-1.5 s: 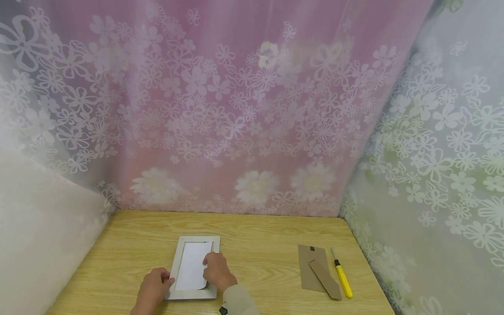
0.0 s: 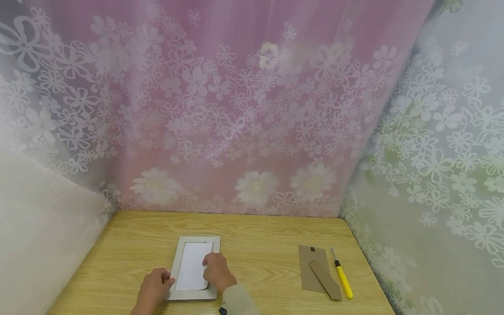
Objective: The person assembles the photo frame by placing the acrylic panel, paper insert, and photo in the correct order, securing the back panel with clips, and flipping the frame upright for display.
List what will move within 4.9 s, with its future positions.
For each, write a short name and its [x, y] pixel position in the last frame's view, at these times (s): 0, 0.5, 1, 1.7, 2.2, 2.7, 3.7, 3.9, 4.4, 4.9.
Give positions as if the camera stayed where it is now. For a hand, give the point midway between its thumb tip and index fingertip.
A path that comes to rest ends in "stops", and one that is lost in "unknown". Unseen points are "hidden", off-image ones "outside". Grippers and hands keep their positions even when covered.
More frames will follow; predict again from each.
right hand: [212, 268] [212, 267] [212, 268] [212, 268] [211, 267] [201, 270] [203, 265] [207, 260] [226, 258] [244, 261]

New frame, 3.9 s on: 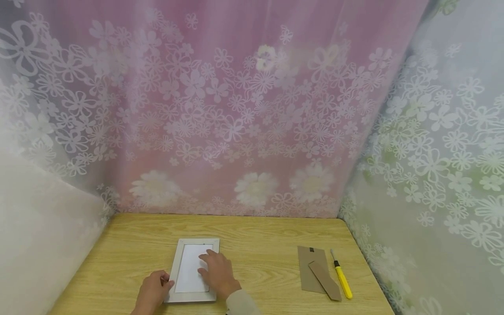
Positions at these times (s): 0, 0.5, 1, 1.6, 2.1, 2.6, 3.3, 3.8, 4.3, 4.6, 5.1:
right hand: [206, 262] [225, 260] [243, 262] [265, 261] [284, 262] [298, 262] [314, 265] [318, 270] stops

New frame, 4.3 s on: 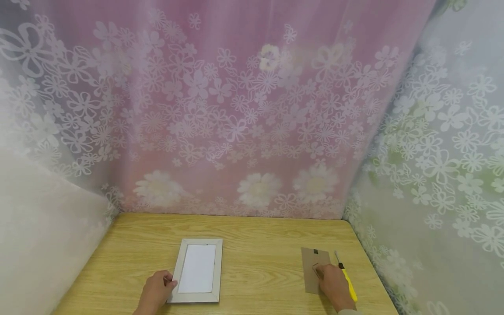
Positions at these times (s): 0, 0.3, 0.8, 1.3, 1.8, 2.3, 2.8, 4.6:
brown cardboard back panel with stand: [317, 271] [317, 272] [319, 271] [314, 271] [308, 268] [301, 264] [292, 265] [268, 266]
right hand: [323, 273] [323, 274] [324, 275] [320, 274] [314, 272] [308, 268] [301, 269] [278, 269]

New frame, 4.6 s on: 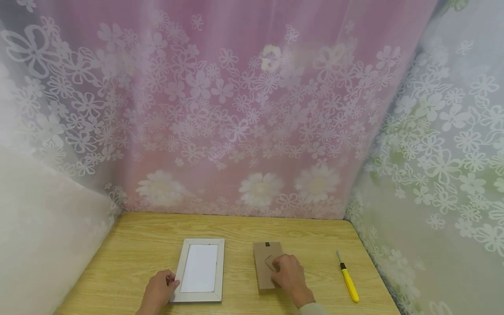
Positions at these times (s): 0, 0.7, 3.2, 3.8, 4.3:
brown cardboard back panel with stand: [269, 265] [262, 264] [233, 265] [224, 266] [217, 267]
right hand: [279, 268] [273, 270] [245, 266] [236, 271] [230, 273]

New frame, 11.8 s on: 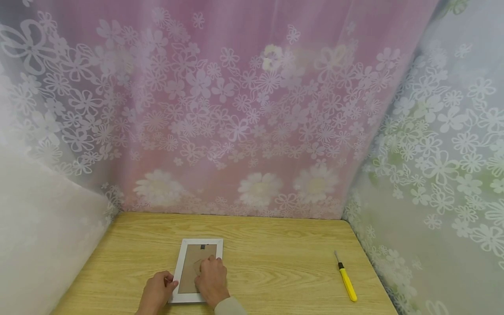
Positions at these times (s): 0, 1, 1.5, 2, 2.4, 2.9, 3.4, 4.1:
right hand: [208, 276] [207, 273] [219, 264] [248, 260] [268, 256] [294, 257] [322, 258] [341, 265]

